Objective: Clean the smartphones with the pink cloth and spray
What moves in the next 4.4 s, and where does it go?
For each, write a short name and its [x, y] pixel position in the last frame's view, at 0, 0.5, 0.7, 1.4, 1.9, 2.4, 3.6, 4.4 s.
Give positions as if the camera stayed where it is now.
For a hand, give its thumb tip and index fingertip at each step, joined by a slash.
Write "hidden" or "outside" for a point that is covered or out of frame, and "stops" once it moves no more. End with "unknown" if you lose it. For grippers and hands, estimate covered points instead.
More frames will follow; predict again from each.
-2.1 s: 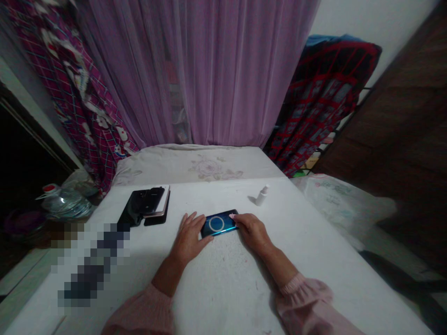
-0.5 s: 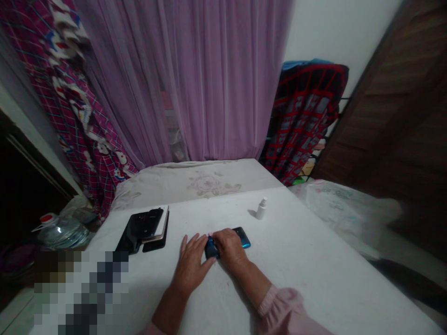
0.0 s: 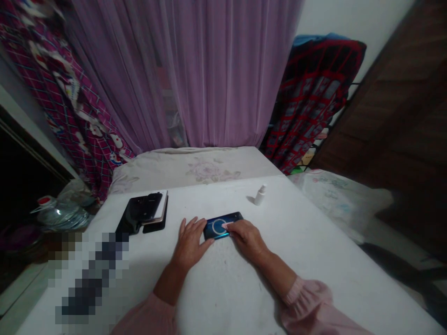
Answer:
blue smartphone with white ring: [223, 225] [223, 225] [223, 225] [224, 226] [223, 226] [221, 228] [220, 229] [215, 222]
small pink cloth: [227, 225] [225, 227] [222, 228] [217, 230] [237, 222] [234, 227] [222, 216] [217, 214]
left hand: [211, 238]/[209, 222] [210, 240]/[208, 222] [211, 239]/[209, 222] [211, 239]/[208, 222] [210, 239]/[208, 222] [204, 220]/[204, 214] [227, 247]/[217, 223] [216, 234]/[212, 216]
right hand: [230, 231]/[224, 227] [229, 236]/[222, 229] [227, 235]/[220, 229] [221, 237]/[214, 232] [241, 226]/[234, 221] [239, 235]/[231, 231] [226, 221]/[220, 216] [221, 218]/[215, 215]

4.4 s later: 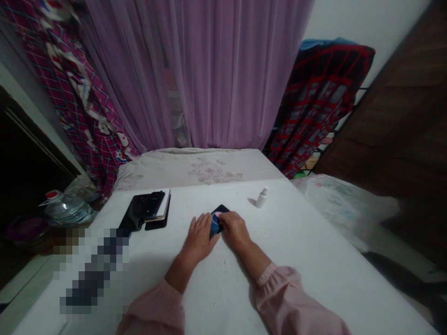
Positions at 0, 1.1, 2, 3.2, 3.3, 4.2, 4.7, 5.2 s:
blue smartphone with white ring: [216, 222] [215, 223] [217, 226] [217, 232] [216, 232] [223, 231] stops
small pink cloth: [218, 215] [225, 213] [237, 223] [221, 226] [228, 225] [244, 224] [229, 220] [236, 230]
right hand: [222, 219]/[216, 216] [227, 212]/[222, 210] [239, 223]/[237, 221] [224, 227]/[217, 223] [231, 226]/[225, 221] [247, 225]/[244, 218] [232, 223]/[227, 218] [241, 238]/[233, 229]

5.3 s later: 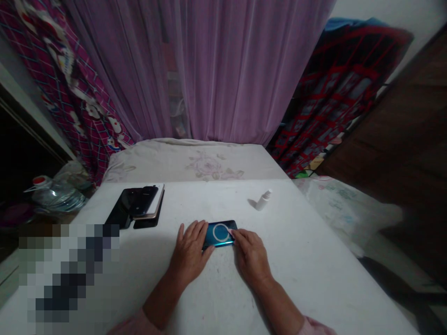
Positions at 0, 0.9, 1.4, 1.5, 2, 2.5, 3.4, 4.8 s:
small pink cloth: [231, 232] [222, 240] [226, 240] [224, 239] [225, 239] [221, 239] [225, 239] [233, 229]
right hand: [237, 242]/[228, 230] [227, 246]/[217, 241] [230, 245]/[221, 240] [227, 245]/[219, 241] [227, 246]/[220, 241] [222, 246]/[217, 243] [228, 246]/[222, 244] [240, 236]/[231, 228]

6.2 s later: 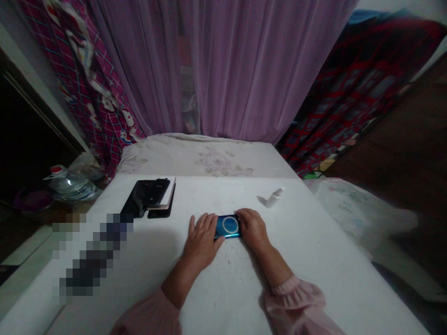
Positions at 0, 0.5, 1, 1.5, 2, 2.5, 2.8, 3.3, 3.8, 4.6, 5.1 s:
small pink cloth: [237, 216] [232, 213] [230, 214] [234, 214] [229, 217] [214, 216] [237, 214] [233, 217] [240, 228] [243, 230] [222, 236]
left hand: [222, 234]/[219, 217] [222, 234]/[219, 216] [212, 235]/[211, 216] stops
right hand: [241, 216]/[234, 212] [235, 216]/[228, 213] [234, 217]/[227, 213] [240, 219]/[234, 213] [234, 222]/[227, 215] [217, 221]/[213, 217] [243, 217]/[237, 213] [237, 221]/[230, 214] [247, 236]/[238, 226] [250, 238]/[241, 228] [224, 242]/[217, 237]

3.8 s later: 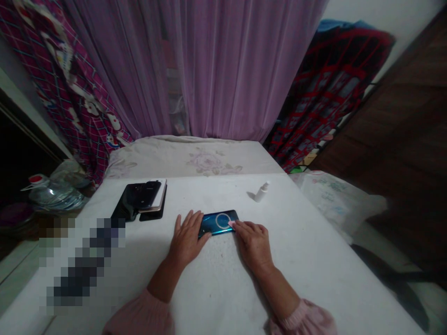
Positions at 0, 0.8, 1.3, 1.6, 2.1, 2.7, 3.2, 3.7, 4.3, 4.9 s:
small pink cloth: [232, 223] [235, 225] [215, 232] [227, 228] [211, 218] [209, 212] [212, 215] stops
right hand: [239, 230]/[230, 222] [242, 232]/[233, 223] [217, 237]/[210, 234] [230, 233]/[224, 228] [214, 222]/[209, 215] [213, 218]/[208, 210] [216, 220]/[210, 212] [217, 226]/[212, 217] stops

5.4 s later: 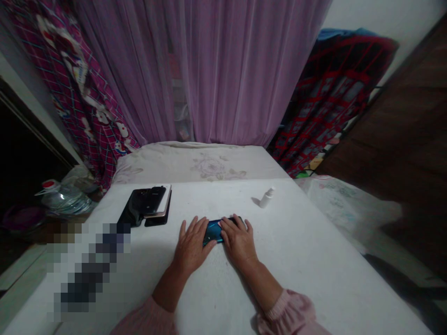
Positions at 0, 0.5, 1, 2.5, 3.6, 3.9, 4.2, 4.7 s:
small pink cloth: [221, 223] [227, 225] [230, 221] [230, 222] [230, 226] [232, 226] [232, 222] [232, 219]
right hand: [223, 230]/[218, 222] [229, 228]/[225, 219] [232, 220]/[229, 210] [231, 223]/[227, 213] [227, 232]/[228, 215] [227, 233]/[229, 215] [229, 228]/[229, 213] [236, 222]/[235, 219]

